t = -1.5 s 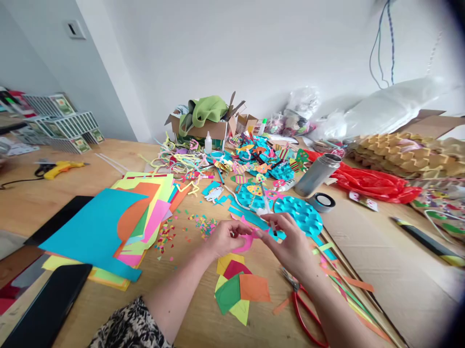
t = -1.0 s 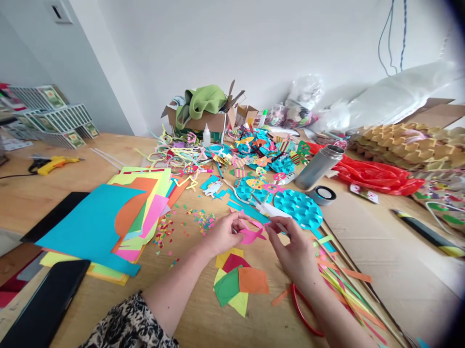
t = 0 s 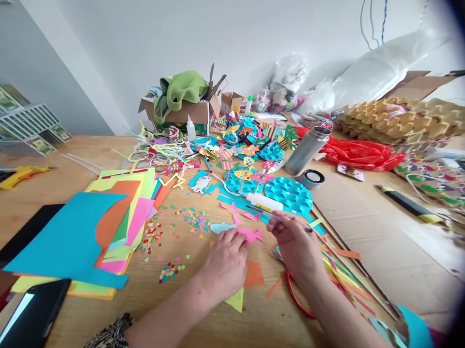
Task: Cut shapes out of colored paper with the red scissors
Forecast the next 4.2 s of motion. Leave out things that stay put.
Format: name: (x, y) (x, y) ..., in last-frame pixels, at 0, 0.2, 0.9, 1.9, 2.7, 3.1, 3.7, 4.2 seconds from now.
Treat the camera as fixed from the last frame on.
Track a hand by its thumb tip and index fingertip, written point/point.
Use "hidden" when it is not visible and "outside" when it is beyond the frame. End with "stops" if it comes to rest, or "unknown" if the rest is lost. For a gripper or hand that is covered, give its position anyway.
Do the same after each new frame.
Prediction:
gray pen with black tip: (280, 218) (282, 227) (279, 233) stops
left hand: (244, 257)/(253, 245) (249, 262)/(257, 246) (252, 260)/(259, 244) stops
right hand: (283, 215)/(278, 215) (274, 222)/(275, 225) (267, 226)/(270, 234) stops

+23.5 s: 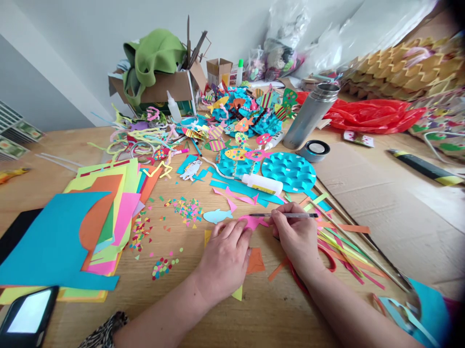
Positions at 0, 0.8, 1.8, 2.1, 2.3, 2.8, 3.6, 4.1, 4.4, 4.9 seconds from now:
left hand: (250, 248)/(254, 231) (249, 247)/(254, 231) (249, 248)/(255, 232) (250, 248)/(254, 232) (250, 248)/(254, 232) (250, 247)/(254, 232) (233, 239)/(247, 230) (226, 238)/(246, 224) stops
right hand: (271, 210)/(274, 217) (273, 211)/(276, 217) (276, 210)/(280, 216) (267, 209)/(271, 216) (264, 210)/(268, 217) (268, 208)/(272, 216) (272, 207)/(275, 215) (266, 217)/(269, 222) stops

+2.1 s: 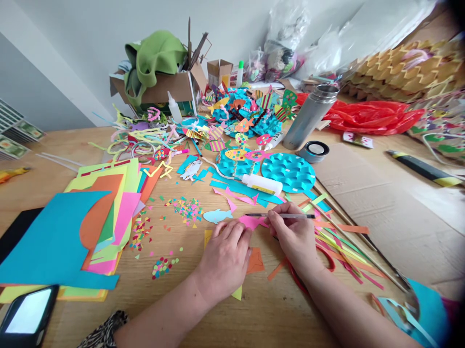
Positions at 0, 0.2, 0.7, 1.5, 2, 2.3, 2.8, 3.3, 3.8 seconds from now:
left hand: (250, 248)/(254, 232) (250, 248)/(254, 232) (250, 247)/(254, 232) (233, 239)/(247, 230) (225, 238)/(246, 224) (226, 239)/(245, 226) (227, 239)/(246, 222) stops

